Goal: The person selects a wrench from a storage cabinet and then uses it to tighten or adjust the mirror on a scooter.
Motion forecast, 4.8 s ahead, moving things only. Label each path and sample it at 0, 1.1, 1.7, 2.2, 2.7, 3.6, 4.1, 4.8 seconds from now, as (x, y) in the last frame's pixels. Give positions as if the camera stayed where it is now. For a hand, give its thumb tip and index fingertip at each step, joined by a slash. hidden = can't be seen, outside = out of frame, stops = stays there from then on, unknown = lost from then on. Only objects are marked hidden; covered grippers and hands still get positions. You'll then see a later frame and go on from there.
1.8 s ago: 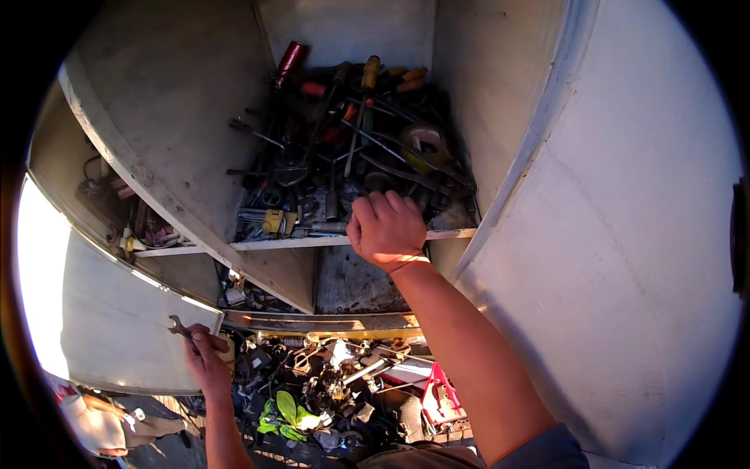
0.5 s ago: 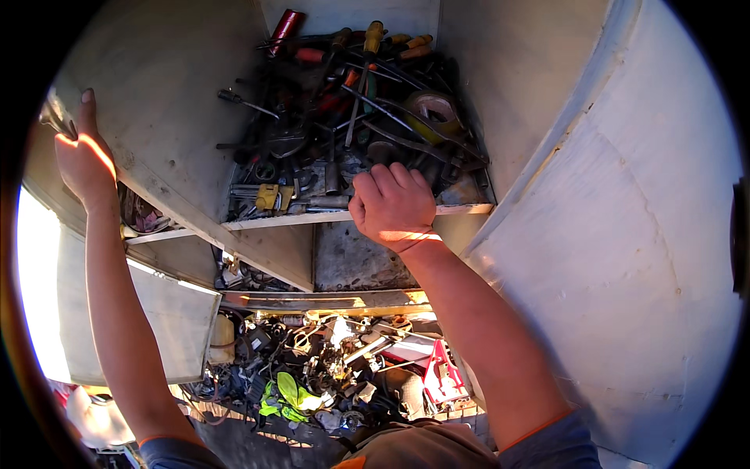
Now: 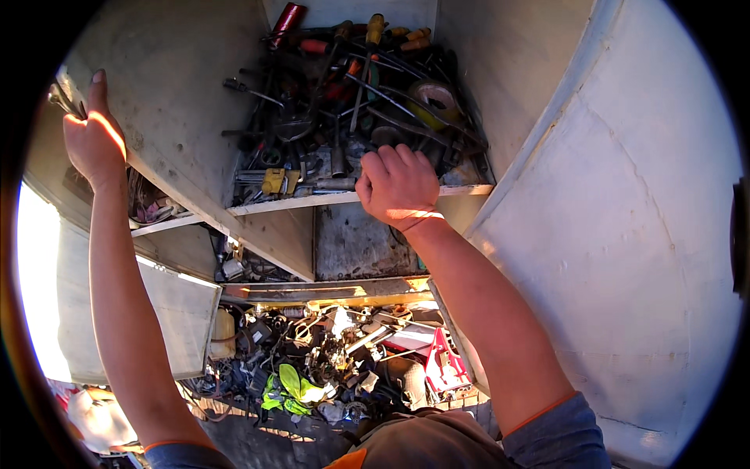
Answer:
shiny silver open-end wrench: (66, 103) (119, 40) (187, 347) (290, 438) (338, 466) (329, 466) (321, 450) (322, 454)
yellow-handled screwdriver: hidden (126, 162) (196, 398) hidden hidden hidden hidden hidden
left hand: (107, 72)/(97, 121) (140, 58)/(117, 77) (191, 349)/(194, 350) outside (340, 464)/(353, 466) (337, 465)/outside (327, 452)/(333, 458) (326, 453)/(333, 462)
right hand: (371, 172)/(375, 168) (394, 151)/(395, 142) (404, 140)/(409, 126) unknown

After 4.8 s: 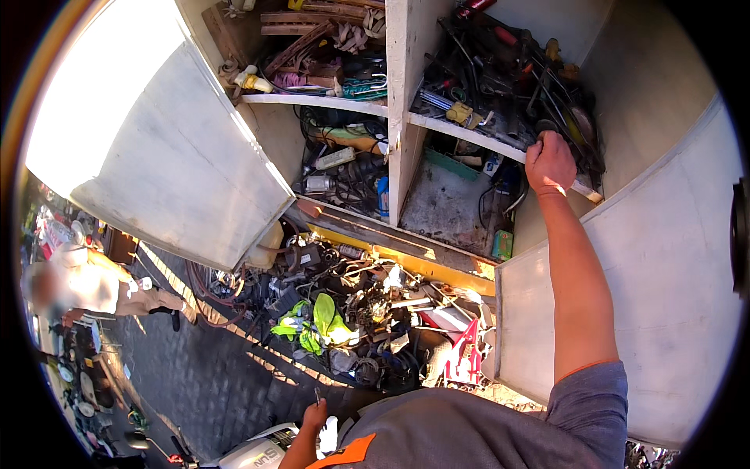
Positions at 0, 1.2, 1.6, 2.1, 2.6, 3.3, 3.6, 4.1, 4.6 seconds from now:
shiny silver open-end wrench: (318, 399) (302, 276) outside outside hidden hidden hidden outside (345, 328)
dull gray open-end wrench: hidden hidden hidden hidden hidden hidden (550, 122) (549, 201) (400, 309)
yellow-handled screwdriver: hidden hidden hidden (321, 35) (327, 29) (338, 27) (331, 29) (342, 208) (369, 386)
left hand: (323, 399)/(324, 410) (307, 283)/(315, 298) outside outside outside outside outside outside (329, 311)/(375, 303)
right hand: (539, 140)/(544, 137) (533, 142)/(541, 139) (531, 141)/(539, 139) (535, 146)/(541, 137) (536, 150)/(540, 137) (531, 112)/(533, 115) (560, 140)/(555, 148) (550, 238)/(540, 227) (390, 329)/(389, 322)

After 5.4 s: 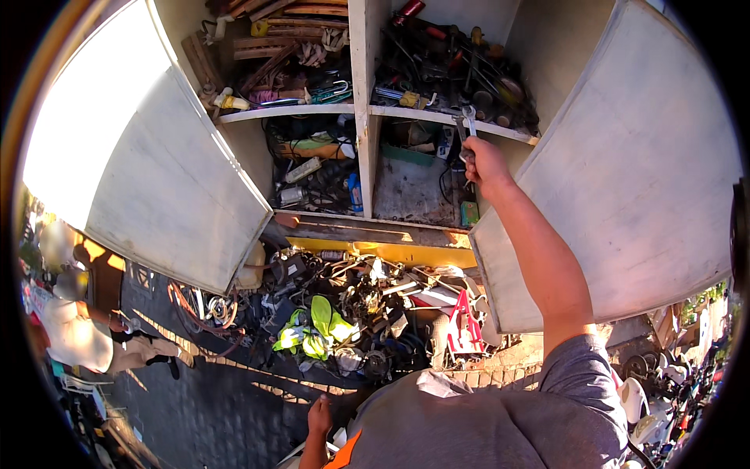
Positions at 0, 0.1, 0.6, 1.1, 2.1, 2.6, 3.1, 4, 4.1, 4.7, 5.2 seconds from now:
shiny silver open-end wrench: (471, 127) (473, 102) (444, 153) (420, 192) hidden hidden hidden hidden (179, 365) (147, 415) (147, 453)
dull gray open-end wrench: (461, 134) (470, 119) hidden hidden hidden hidden hidden hidden hidden hidden hidden
left hand: (322, 397)/(329, 402) (322, 402)/(332, 408) (322, 430)/(335, 433) (323, 428)/(337, 432) (371, 459)/(377, 459) (309, 447)/(320, 450) (233, 436)/(247, 440) unknown
right hand: (466, 142)/(469, 151) (470, 112)/(475, 120) (465, 95)/(473, 96) (427, 204)/(424, 202) (439, 354)/(442, 353) (394, 353)/(399, 351) (303, 363)/(310, 362) (185, 361)/(192, 357) (178, 364)/(183, 360) (145, 414)/(149, 412) (145, 452)/(147, 449)

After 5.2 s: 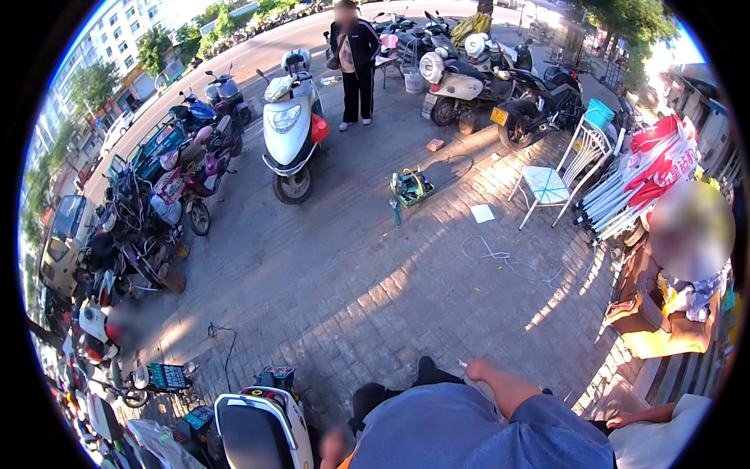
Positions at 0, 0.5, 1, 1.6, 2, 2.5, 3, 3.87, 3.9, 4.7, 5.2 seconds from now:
shiny silver open-end wrench: (464, 365) (391, 247) (359, 192) (277, 130) (273, 126) (274, 117) (258, 117) (284, 87) (287, 86) stops
yellow-handled screwdriver: hidden hidden (238, 222) (215, 202) hidden hidden hidden (275, 66) (278, 66) (282, 68) (284, 70)
left hand: (340, 429)/(338, 431) (292, 331)/(295, 343) (235, 201)/(239, 208) (225, 187)/(226, 194) (245, 125)/(244, 131) (258, 99)/(257, 104) (250, 107)/(252, 110) (281, 74)/(284, 72) (284, 74)/(287, 71) (292, 76)/(293, 74) (290, 76)/(293, 73)
right hand: (468, 371)/(470, 372) (393, 250)/(395, 255) (359, 194)/(361, 199) (276, 131)/(275, 135) (272, 126)/(271, 131) (271, 117)/(270, 121) (255, 118)/(255, 120) (280, 89)/(281, 92) (284, 88)/(284, 91) (290, 80)/(290, 84) (287, 83)/(290, 85)

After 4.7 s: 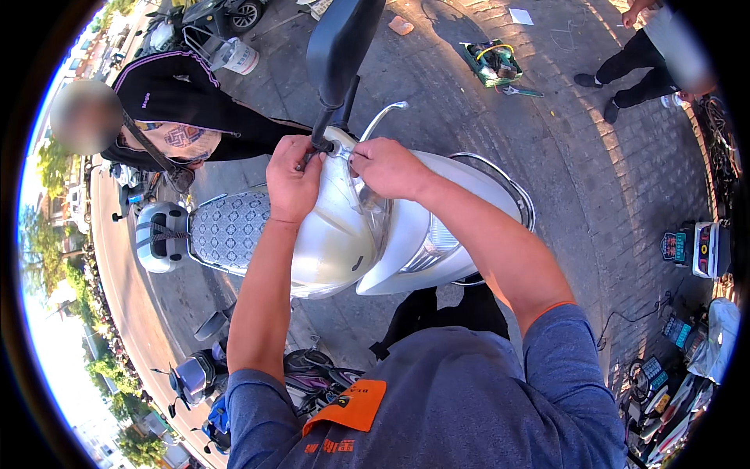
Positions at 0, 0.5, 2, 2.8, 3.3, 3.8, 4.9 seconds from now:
shiny silver open-end wrench: (347, 152) (352, 165) (358, 160) (361, 161) (349, 150) hidden hidden
yellow-handled screwdriver: (251, 208) (267, 193) (271, 179) (279, 182) (273, 182) (276, 180) (281, 171)
left hand: (319, 157)/(319, 143) (330, 156)/(318, 140) (337, 137)/(327, 138) (341, 137)/(333, 138) (332, 134)/(324, 141) (342, 135)/(330, 144) (355, 126)/(343, 142)
right hand: (353, 158)/(355, 169) (357, 177)/(364, 170) (370, 176)/(374, 168) (362, 173)/(371, 166) (353, 170)/(362, 163) (363, 174)/(376, 166) (365, 175)/(374, 164)

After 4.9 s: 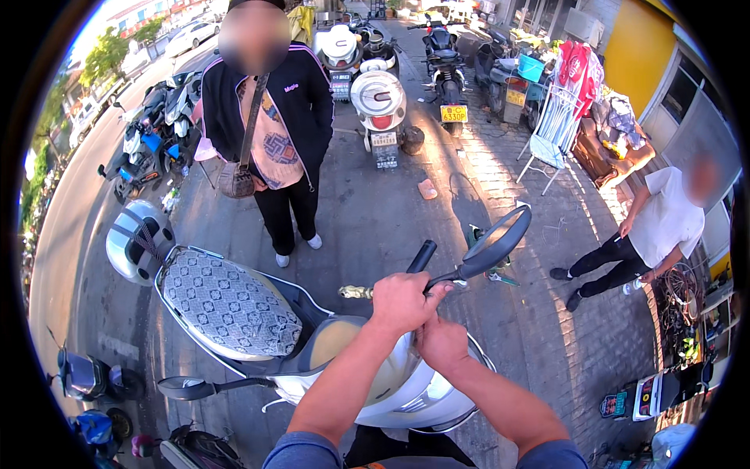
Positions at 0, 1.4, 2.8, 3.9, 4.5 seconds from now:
yellow-handled screwdriver: (359, 292) (335, 314) outside (314, 468) outside
black scooter rear-view mirror: (495, 244) (408, 203) (488, 337) (394, 191) (410, 192)
left hand: (448, 290)/(423, 295) (417, 280)/(397, 262) (296, 454)/(297, 459) (308, 443)/(314, 451) (314, 455)/(317, 461)
right hand: (416, 325)/(426, 319) (469, 334)/(462, 334) (416, 320)/(413, 309) (398, 260)/(401, 253) (401, 256)/(407, 250)

